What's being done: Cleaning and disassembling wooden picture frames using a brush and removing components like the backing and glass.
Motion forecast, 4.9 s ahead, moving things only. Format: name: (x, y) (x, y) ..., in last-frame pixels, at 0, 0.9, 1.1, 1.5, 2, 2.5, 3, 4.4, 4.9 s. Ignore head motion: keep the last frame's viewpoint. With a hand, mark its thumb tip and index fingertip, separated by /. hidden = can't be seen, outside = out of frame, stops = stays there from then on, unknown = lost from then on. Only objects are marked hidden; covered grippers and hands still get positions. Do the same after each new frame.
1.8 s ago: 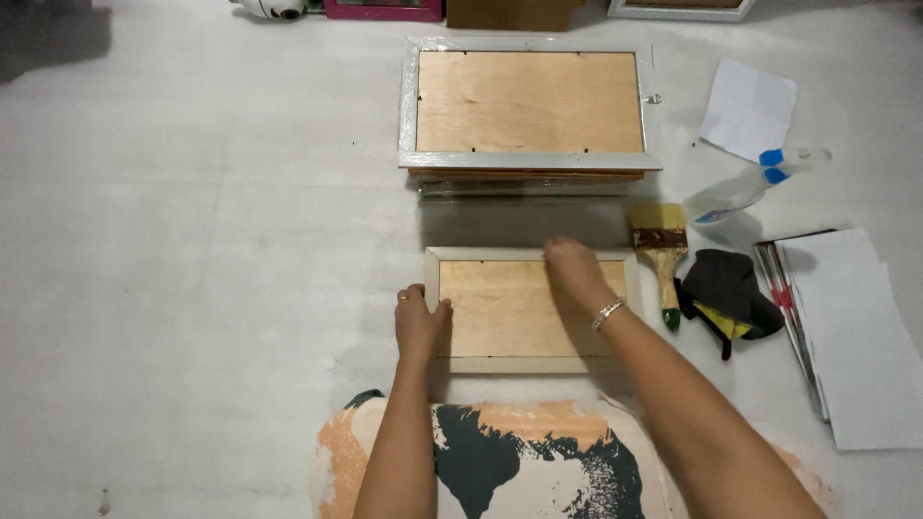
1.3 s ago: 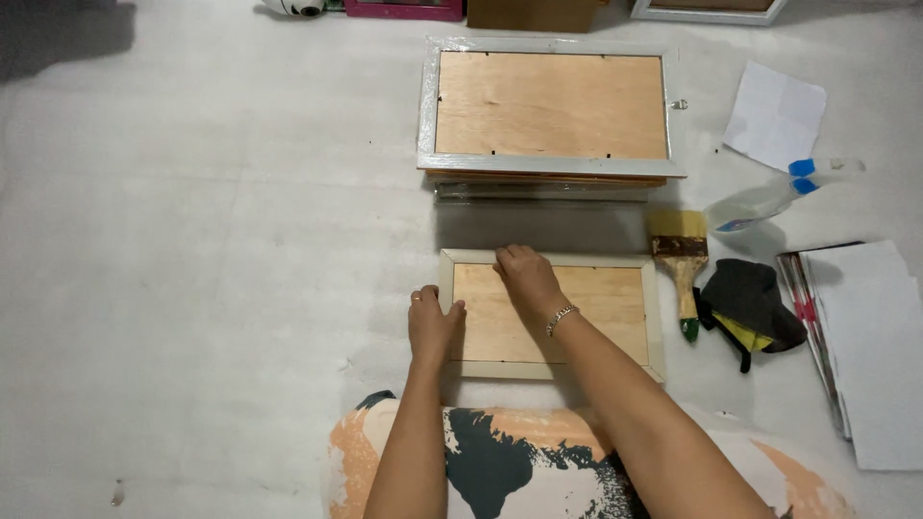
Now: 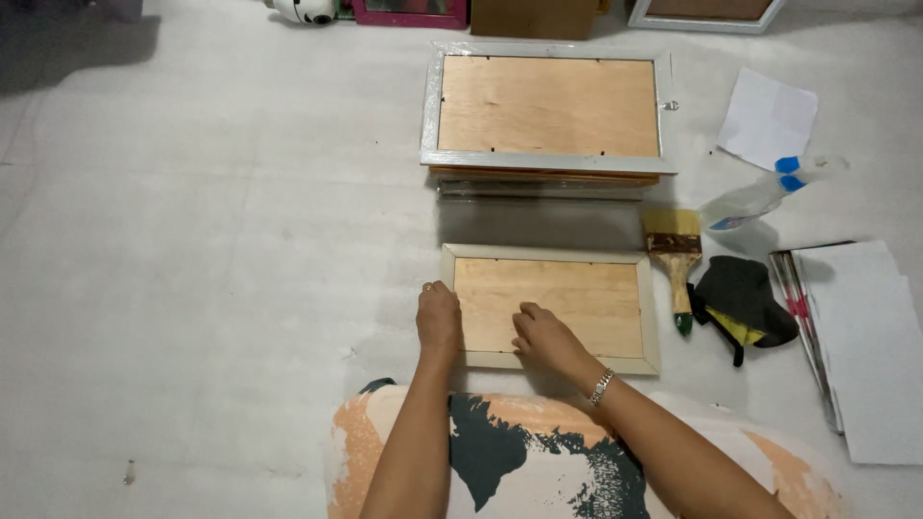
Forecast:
left hand: (452, 296)/(443, 294) (511, 359)/(507, 344) (512, 358)/(506, 342) (522, 350)/(516, 333) (608, 353)/(603, 342) (611, 361)/(605, 342) (551, 310)/(522, 277) (495, 298)/(456, 271) (635, 270)/(642, 262)
right hand: (515, 340)/(515, 318) (618, 304)/(614, 296) (619, 308)/(615, 302) (635, 295)/(632, 288) (661, 289)/(659, 286) (663, 291)/(655, 288) (650, 293)/(641, 286) (646, 305)/(637, 294) (648, 306)/(641, 294)

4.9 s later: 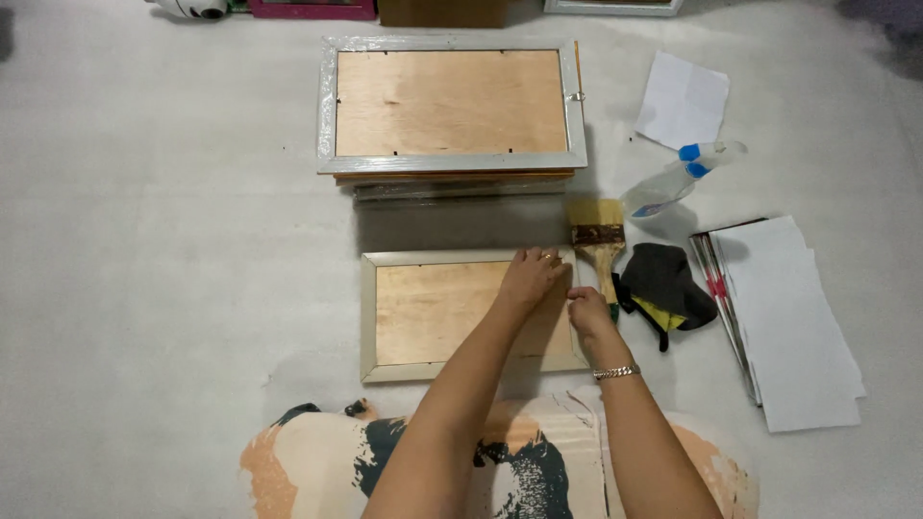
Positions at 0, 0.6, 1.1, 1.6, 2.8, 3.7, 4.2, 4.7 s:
plywood backing board: (470, 311) (470, 311) (470, 311) (475, 323) (476, 331) (329, 312) (291, 299) (301, 310)
left hand: (555, 277)/(562, 267) (535, 291)/(536, 274) (408, 341)/(385, 302) (386, 331)/(379, 314) (391, 309)/(386, 296) (208, 334)/(212, 331) (225, 388)/(230, 396) (273, 375)/(229, 394)
right hand: (574, 309)/(567, 297) (570, 297)/(574, 289) (566, 311)/(564, 297) (567, 310)/(564, 302) (572, 313)/(581, 296) (555, 307)/(549, 305) (545, 310)/(541, 306) (567, 312)/(564, 306)

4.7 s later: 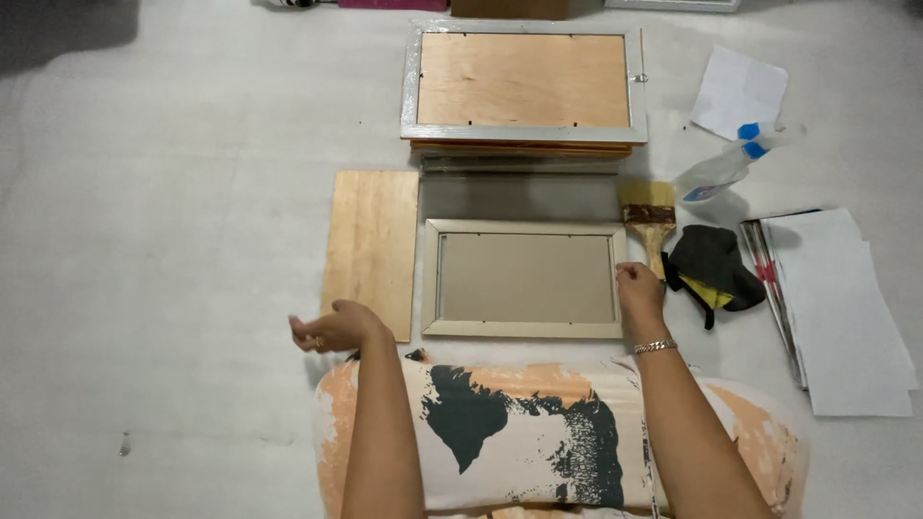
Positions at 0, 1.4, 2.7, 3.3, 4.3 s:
gray-brown cardboard sheet: (526, 278) (528, 277) (798, 274) (780, 267) (805, 137)
left hand: (345, 306)/(308, 317) (445, 272)/(439, 277) (431, 269)/(429, 276) (433, 270)/(430, 277) (420, 269)/(420, 274)
right hand: (618, 274)/(615, 269) (603, 270)/(612, 263) (804, 338)/(815, 332) (802, 337)/(803, 331) (819, 220)/(817, 214)

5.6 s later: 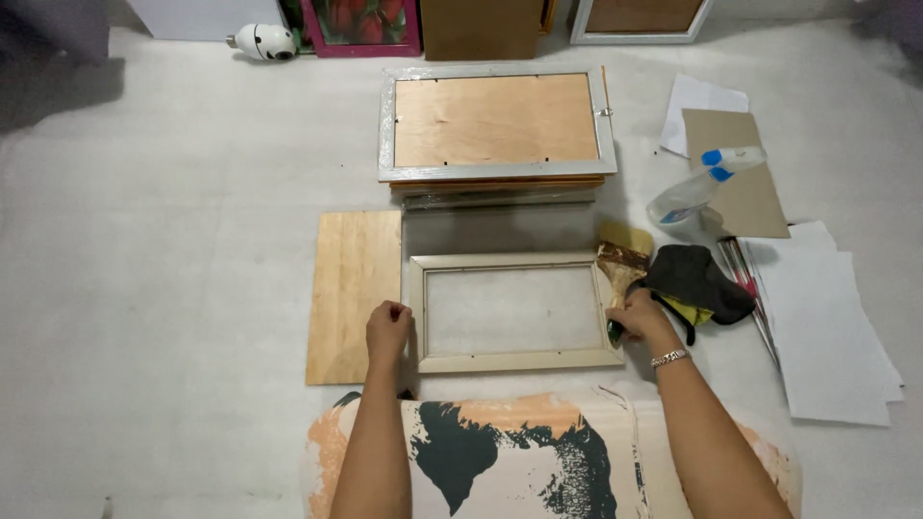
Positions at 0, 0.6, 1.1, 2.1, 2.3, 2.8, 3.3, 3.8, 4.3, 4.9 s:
wide wooden paintbrush: (622, 267) (644, 269) (616, 326) (510, 304) (445, 330) (603, 323) (459, 334) (425, 278) (591, 271) (565, 244)
right hand: (601, 314)/(627, 308) (669, 256)/(689, 244) (611, 313)/(611, 306) (531, 303)/(522, 279) (466, 332)/(457, 316) (609, 321)/(603, 314) (457, 318)/(453, 310) (441, 294)/(433, 280) (618, 288)/(599, 274) (571, 266)/(571, 253)

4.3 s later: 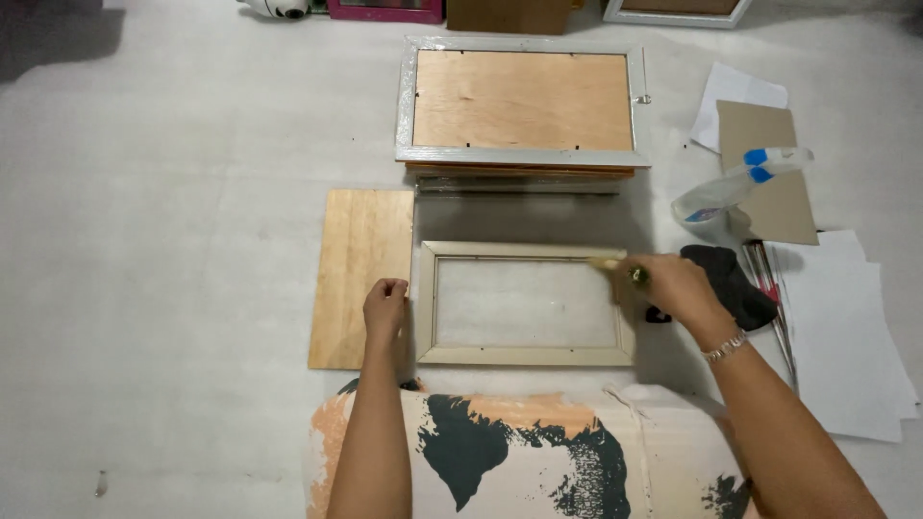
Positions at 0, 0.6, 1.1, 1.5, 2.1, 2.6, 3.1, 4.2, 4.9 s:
wide wooden paintbrush: (613, 268) (591, 240) (533, 229) (513, 221) (468, 231) (464, 210) (550, 266) (657, 281) (619, 318)
right hand: (636, 287)/(618, 270) (590, 261)/(591, 247) (535, 252)/(534, 236) (514, 244)/(508, 236) (483, 253)/(473, 242) (470, 242)/(461, 222) (554, 267)/(557, 251) (638, 302)/(646, 291) (622, 323)/(619, 301)

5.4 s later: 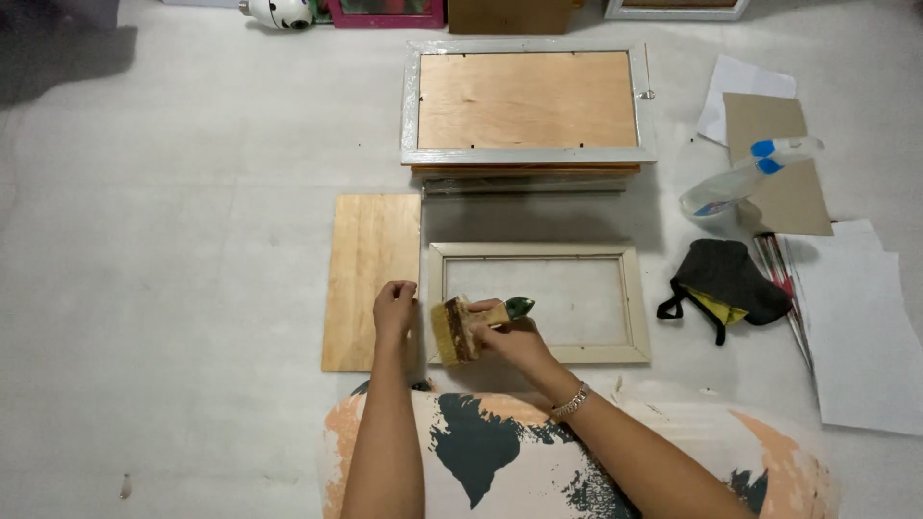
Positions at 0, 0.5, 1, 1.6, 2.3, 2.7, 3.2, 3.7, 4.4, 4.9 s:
wide wooden paintbrush: (466, 326) (675, 290) (633, 257) (593, 259) (537, 245) (505, 286) (474, 333) (464, 341) (499, 270) (495, 298)
right hand: (477, 329)/(472, 308) (672, 311)/(675, 291) (649, 261)/(653, 257) (601, 263)/(602, 254) (545, 264)/(546, 247) (509, 278)/(510, 268) (474, 315)/(474, 308) (466, 315)/(466, 313) (506, 270)/(514, 259) (500, 297)/(513, 284)

